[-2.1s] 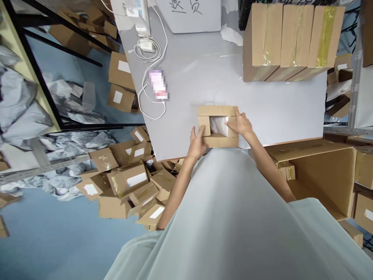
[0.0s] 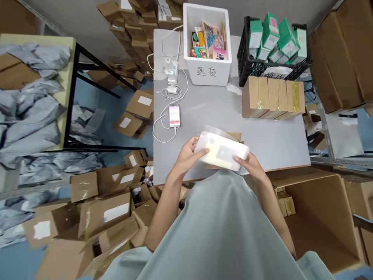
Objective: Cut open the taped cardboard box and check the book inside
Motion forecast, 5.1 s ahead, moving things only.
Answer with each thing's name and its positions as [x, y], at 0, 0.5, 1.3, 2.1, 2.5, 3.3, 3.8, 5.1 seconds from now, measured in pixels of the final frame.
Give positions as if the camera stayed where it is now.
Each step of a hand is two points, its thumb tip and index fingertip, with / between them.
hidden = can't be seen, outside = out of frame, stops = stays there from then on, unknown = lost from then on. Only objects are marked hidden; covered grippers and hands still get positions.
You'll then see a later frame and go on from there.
small pink illustrated book: [222, 152] [215, 154] [216, 162] [234, 155] [237, 150] [244, 154] [231, 154] [240, 165]
white foam wrapping sheet: [222, 149] [216, 150] [219, 160] [251, 150] [252, 147] [241, 153] [246, 152] [244, 158]
left hand: [211, 149]/[205, 142] [194, 151]/[199, 138] [211, 156]/[214, 150] [236, 156]/[230, 150] [237, 151]/[232, 146] [247, 157]/[238, 147] [232, 156]/[227, 150] [240, 159]/[237, 154]
right hand: [234, 156]/[234, 149] [223, 166]/[228, 156] [229, 162]/[228, 163] [272, 145]/[267, 148] [268, 145]/[263, 141] [248, 155]/[239, 152] [267, 150]/[260, 148] [243, 158]/[237, 156]

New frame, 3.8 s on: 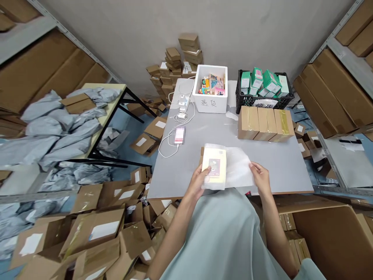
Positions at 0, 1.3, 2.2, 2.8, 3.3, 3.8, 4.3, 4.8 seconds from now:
small pink illustrated book: [214, 166] [222, 178] [218, 170] [221, 168] [212, 166] [191, 163] [203, 164] [223, 170]
white foam wrapping sheet: [232, 167] [228, 172] [243, 166] [221, 191] [228, 164] [219, 157] hidden hidden
left hand: [214, 167]/[213, 164] [221, 171]/[222, 168] [215, 170]/[214, 166] [216, 171]/[219, 164] [209, 165]/[209, 163] [184, 163]/[184, 162] [198, 163]/[197, 162] [221, 170]/[217, 167]
right hand: [248, 164]/[246, 164] [224, 169]/[220, 168] [254, 159]/[251, 156] [226, 170]/[222, 166] [229, 164]/[228, 167] [220, 163]/[215, 162] [211, 163]/[210, 167] [227, 173]/[227, 165]

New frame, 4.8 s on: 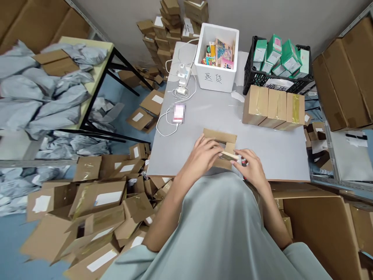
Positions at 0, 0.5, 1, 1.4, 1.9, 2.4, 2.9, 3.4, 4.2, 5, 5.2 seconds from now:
small pink illustrated book: [227, 156] [232, 148] [231, 145] [218, 149] [219, 153] [220, 154] [220, 154] [220, 156] [216, 157] [217, 155] [218, 154]
left hand: [226, 157]/[222, 152] [226, 157]/[224, 147] [225, 154]/[219, 143] [222, 161]/[226, 148] [215, 163]/[226, 149] [206, 163]/[211, 158] [206, 160]/[208, 159] [207, 162]/[210, 161] [204, 163]/[208, 162] [206, 161]/[210, 161] [208, 161]/[209, 162]
right hand: [231, 159]/[231, 151] [239, 161]/[237, 166] [242, 160]/[232, 154] [218, 173]/[221, 153] [217, 178]/[220, 158] [240, 160]/[238, 168] [237, 160]/[233, 166] [235, 161]/[229, 162] [232, 161]/[229, 167] [231, 160]/[227, 164] [230, 160]/[224, 160]

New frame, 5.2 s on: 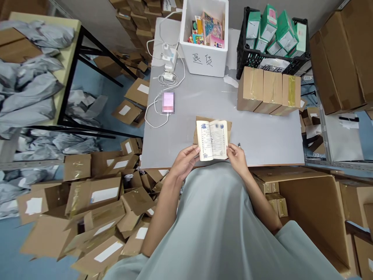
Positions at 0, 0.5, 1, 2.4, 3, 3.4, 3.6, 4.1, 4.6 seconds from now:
small pink illustrated book: [212, 140] [212, 139] [213, 138] [224, 129] [222, 137] [224, 133] [224, 134] [219, 138] [224, 140]
left hand: [201, 148]/[203, 149] [198, 146]/[202, 147] [198, 144]/[200, 145] [224, 149]/[222, 144] [215, 143]/[213, 144] [225, 149]/[226, 146] [226, 150]/[226, 148] unknown
right hand: [225, 146]/[219, 147] [228, 143]/[222, 144] [232, 140]/[223, 143] [222, 142]/[220, 138] [232, 139]/[227, 139] [225, 144]/[219, 143] [227, 144]/[220, 148] [236, 139]/[228, 140] [229, 142]/[226, 147]

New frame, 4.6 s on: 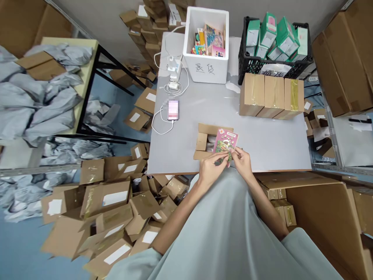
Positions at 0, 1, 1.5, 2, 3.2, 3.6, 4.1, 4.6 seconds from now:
small pink illustrated book: [225, 146] [208, 136] [209, 133] [210, 135] [214, 143] [214, 143] [214, 125] [193, 31]
left hand: [224, 156]/[227, 154] [195, 134]/[200, 132] [192, 137]/[200, 130] [197, 141]/[201, 132] [203, 148]/[206, 140] [204, 146]/[206, 138] [200, 126]/[202, 118] [172, 71]/[171, 69]
right hand: [229, 149]/[227, 153] [216, 133]/[212, 130] [216, 138]/[213, 127] [216, 144]/[216, 132] [221, 150]/[220, 140] [219, 151]/[219, 142] [219, 129]/[219, 120] [212, 80]/[214, 80]

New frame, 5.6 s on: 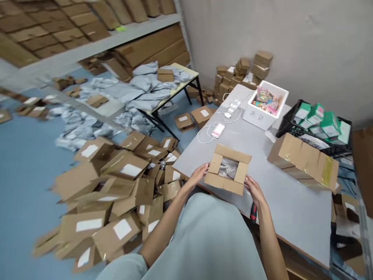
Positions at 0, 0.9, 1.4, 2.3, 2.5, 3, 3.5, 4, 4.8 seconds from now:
small open cardboard box: [228, 170] [125, 168] [10, 207] hidden hidden hidden hidden hidden hidden
white foam wrapping sheet: [228, 168] [95, 173] outside hidden hidden hidden hidden hidden hidden
cardboard box with yellow tape: [326, 173] [326, 173] [326, 173] [326, 173] [326, 173] [326, 173] [326, 173] [323, 170] [331, 203]
left hand: [209, 164]/[214, 165] [66, 192]/[91, 184] outside [140, 176]/[146, 183] [157, 165]/[158, 173] [217, 163]/[213, 167] [299, 184]/[286, 184] [312, 183]/[299, 182] [294, 188]/[281, 188]
right hand: [245, 177]/[242, 174] [131, 162]/[142, 161] [28, 182]/[43, 179] [159, 168]/[167, 168] [184, 165]/[188, 165] [257, 193]/[255, 190] [313, 194]/[308, 192] [301, 172]/[317, 174] [310, 207]/[325, 214]

